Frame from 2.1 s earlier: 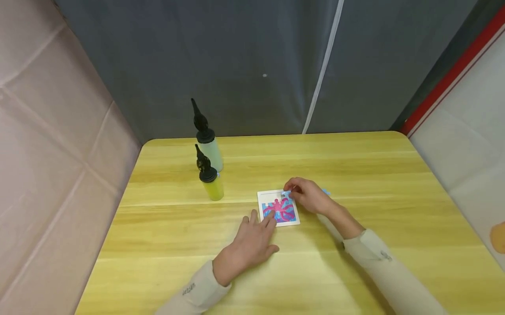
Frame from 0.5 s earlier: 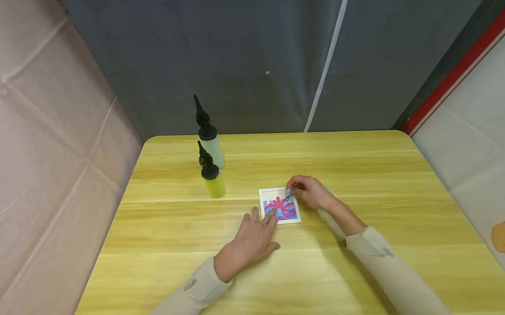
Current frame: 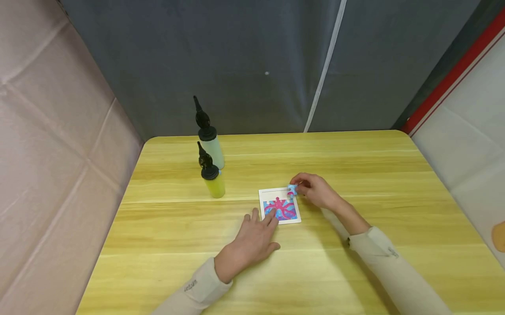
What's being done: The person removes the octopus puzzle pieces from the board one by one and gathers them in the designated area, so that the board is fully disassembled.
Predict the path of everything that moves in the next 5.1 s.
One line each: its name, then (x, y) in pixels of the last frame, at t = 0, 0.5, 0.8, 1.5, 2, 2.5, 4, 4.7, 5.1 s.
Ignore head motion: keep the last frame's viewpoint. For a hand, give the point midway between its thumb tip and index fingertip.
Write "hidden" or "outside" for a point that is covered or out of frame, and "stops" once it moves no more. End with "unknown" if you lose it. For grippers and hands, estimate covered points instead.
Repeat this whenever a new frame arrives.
blue corner puzzle piece: (292, 191) (298, 191) (301, 191) (309, 192) (314, 191) (319, 191) (337, 192) stops
right hand: (294, 187) (301, 187) (304, 188) (312, 188) (318, 188) (322, 187) (339, 187) stops

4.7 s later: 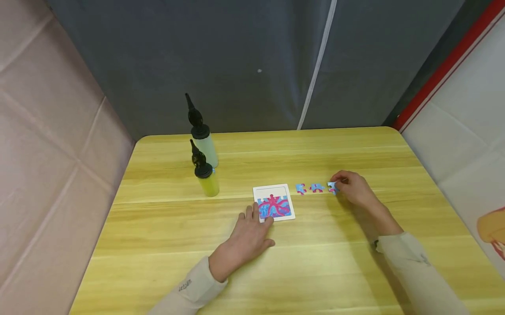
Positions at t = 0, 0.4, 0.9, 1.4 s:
right hand: (335, 182) (335, 182) (325, 181) unknown

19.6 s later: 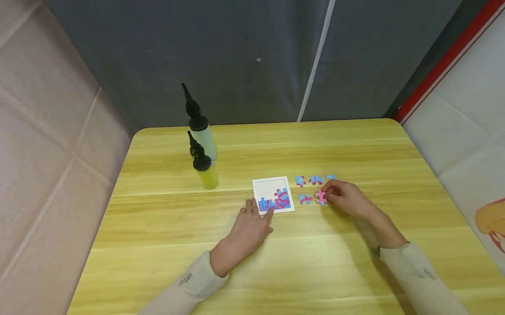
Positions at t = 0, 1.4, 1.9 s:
right hand: (326, 196) (292, 192) (286, 193)

